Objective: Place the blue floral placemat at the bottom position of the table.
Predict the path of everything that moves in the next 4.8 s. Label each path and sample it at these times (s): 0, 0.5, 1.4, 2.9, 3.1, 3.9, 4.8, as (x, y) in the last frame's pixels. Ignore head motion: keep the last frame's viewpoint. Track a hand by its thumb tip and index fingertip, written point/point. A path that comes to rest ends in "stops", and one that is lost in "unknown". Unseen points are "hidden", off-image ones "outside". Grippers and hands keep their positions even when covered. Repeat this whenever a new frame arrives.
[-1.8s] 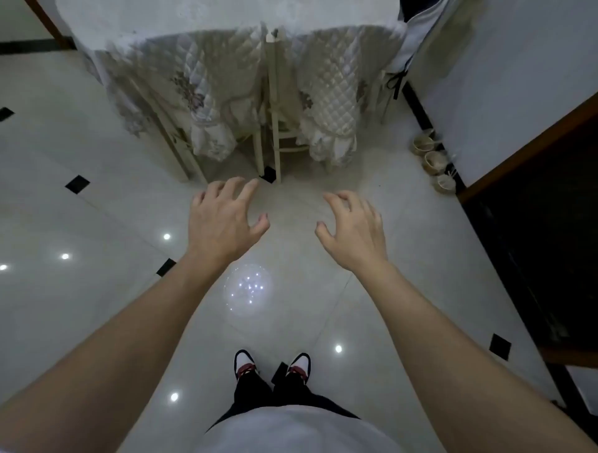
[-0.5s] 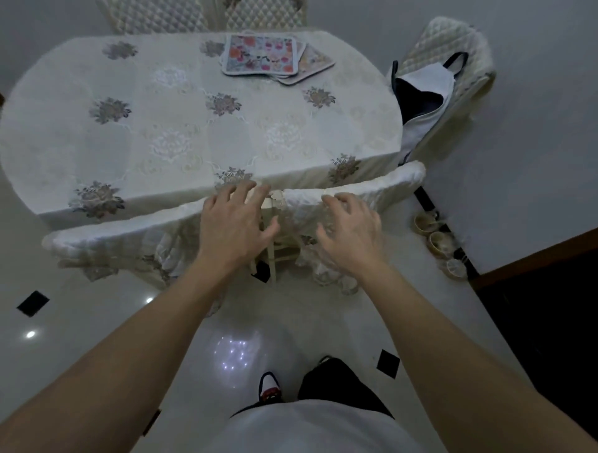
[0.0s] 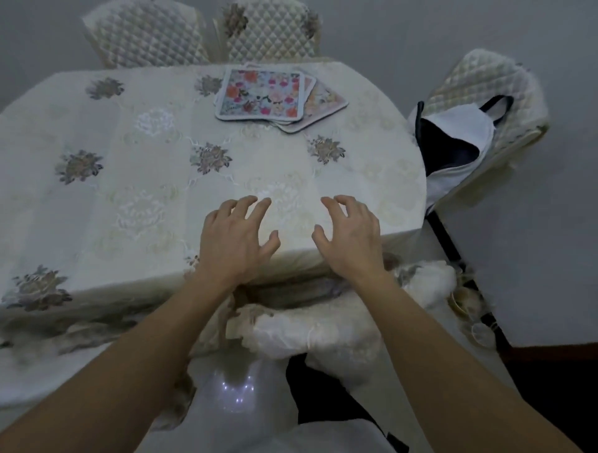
blue floral placemat: (262, 93) (262, 93) (264, 105) (280, 147) (292, 162) (291, 228) (293, 240)
left hand: (274, 234)/(262, 206) (261, 142)/(247, 131) (237, 104)/(226, 94) (232, 97)/(228, 108) (240, 113)/(235, 124) (250, 184)/(248, 199) (295, 186)/(285, 172)
right hand: (321, 229)/(329, 205) (321, 141)/(323, 129) (301, 98)/(306, 86) (318, 98)/(319, 103) (332, 112)/(333, 119) (341, 173)/(344, 184) (301, 180)/(301, 169)

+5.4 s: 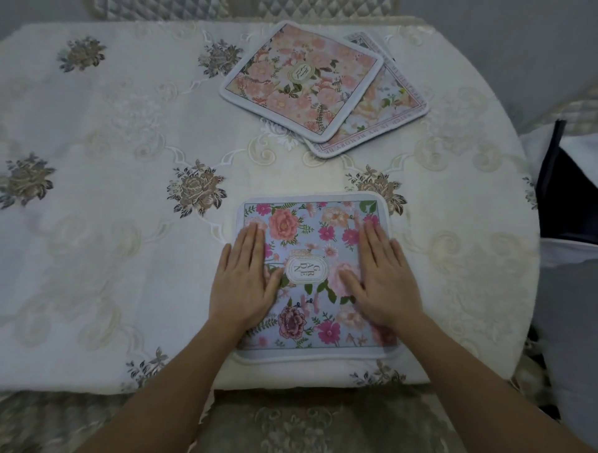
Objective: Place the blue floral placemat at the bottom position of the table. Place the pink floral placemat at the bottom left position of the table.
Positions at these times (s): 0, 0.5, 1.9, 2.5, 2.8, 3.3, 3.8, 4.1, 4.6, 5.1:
pink floral placemat: (301, 79) (301, 79) (300, 87) (297, 94) (288, 124) (244, 226) (164, 375) (75, 408) outside outside
left hand: (277, 268)/(257, 231) (237, 224)/(216, 190) (269, 67)/(243, 56) (258, 66)/(250, 65) (229, 109)/(224, 112) (148, 218)/(137, 225) (29, 396)/(14, 401) outside outside outside
right hand: (345, 268)/(367, 230) (360, 222)/(375, 194) (343, 92)/(369, 102) (352, 86)/(360, 84) (356, 109)/(358, 108) (360, 207)/(368, 200) (291, 333)/(296, 317) (201, 350)/(215, 332) (106, 324)/(122, 315) (85, 282)/(106, 274)

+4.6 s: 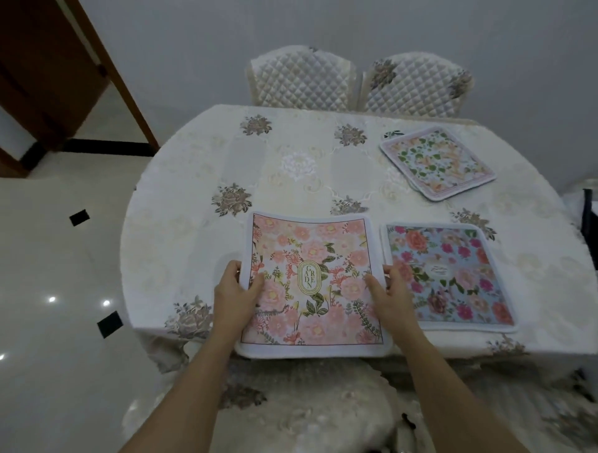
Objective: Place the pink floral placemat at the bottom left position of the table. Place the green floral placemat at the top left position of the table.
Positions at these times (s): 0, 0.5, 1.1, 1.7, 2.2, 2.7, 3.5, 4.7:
pink floral placemat: (310, 280) (286, 261) (286, 259) (285, 266) (285, 267) (283, 269) (276, 258) (276, 258)
left hand: (262, 272)/(254, 272) (236, 250)/(229, 251) (241, 248)/(234, 249) (241, 258)/(229, 260) (251, 254)/(234, 227) (272, 258)/(270, 238) (254, 261)/(245, 236) (518, 307)/(487, 277)
right hand: (369, 276)/(373, 273) (334, 255)/(341, 253) (328, 252)/(336, 250) (327, 262)/(337, 262) (320, 262)/(332, 252) (271, 260)/(285, 239) (322, 269)/(345, 250) (589, 333)/(588, 303)

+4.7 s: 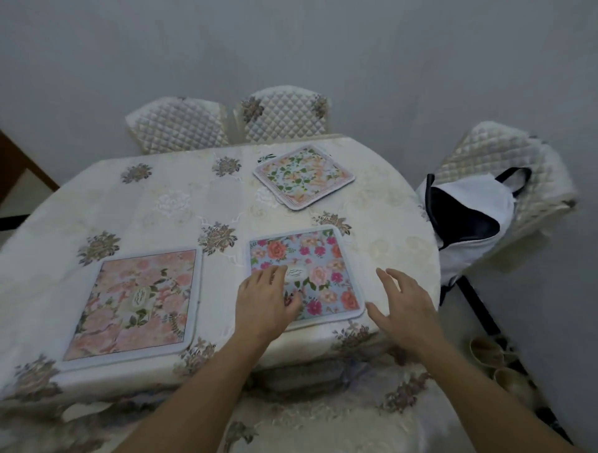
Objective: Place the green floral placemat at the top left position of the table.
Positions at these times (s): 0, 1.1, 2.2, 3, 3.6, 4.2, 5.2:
green leafy floral placemat with lettered border: (304, 175) (304, 175) (306, 177) (298, 210) (207, 353) outside (33, 328)
left hand: (299, 294)/(283, 272) (293, 193)/(275, 193) (275, 174)/(272, 178) (256, 215)/(250, 219) (122, 400)/(118, 406) outside outside
right hand: (368, 304)/(380, 277) (349, 176)/(350, 163) (326, 159)/(330, 159) (322, 182)/(319, 182) (252, 292)/(249, 284) (92, 420)/(97, 401) (98, 293)/(97, 289)

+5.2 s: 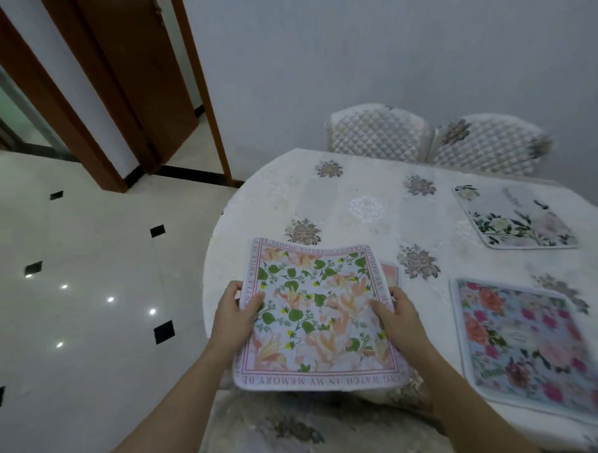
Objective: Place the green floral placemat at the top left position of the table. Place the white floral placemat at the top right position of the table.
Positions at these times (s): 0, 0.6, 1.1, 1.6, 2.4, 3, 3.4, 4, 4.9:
green leafy floral placemat with lettered border: (316, 313) (349, 273) (360, 230) (369, 188) (369, 194) (368, 196) (369, 194) (373, 188) (373, 188)
left hand: (262, 293)/(255, 296) (308, 247)/(305, 248) (329, 209)/(327, 210) (344, 172)/(340, 171) (341, 181)/(331, 176) (367, 182)/(368, 173) (363, 184)/(356, 171) (354, 186)/(344, 171) (344, 263)/(341, 240)
right hand: (373, 301)/(372, 296) (400, 277)/(401, 276) (398, 237)/(399, 234) (400, 190)/(402, 189) (398, 195)/(407, 194) (367, 185)/(370, 174) (377, 188)/(389, 177) (381, 187)/(402, 179) (359, 264)/(376, 244)

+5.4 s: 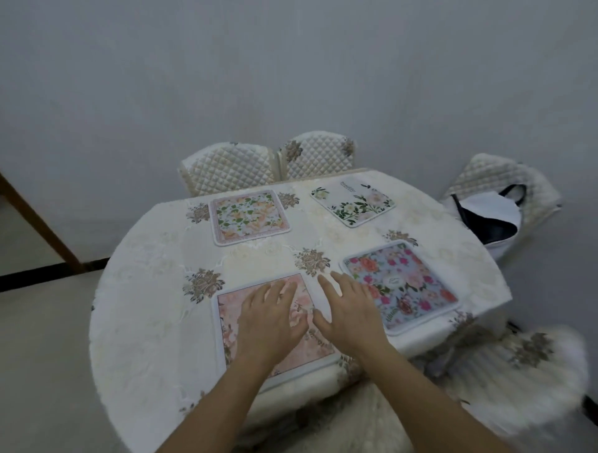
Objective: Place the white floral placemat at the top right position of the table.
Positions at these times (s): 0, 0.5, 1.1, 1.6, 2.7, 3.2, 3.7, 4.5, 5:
left hand: (306, 315)/(292, 287) (568, 386)/(538, 343) outside outside/(575, 268) (521, 207)/(493, 201) (456, 193)/(434, 192) (395, 187)/(377, 191) (340, 203)/(325, 208) (328, 190)/(330, 193)
right hand: (315, 311)/(324, 281) (593, 403)/(596, 368) outside outside (522, 204)/(504, 194) (461, 182)/(449, 173) (411, 178)/(401, 175) (370, 189)/(371, 189) (368, 183)/(370, 186)

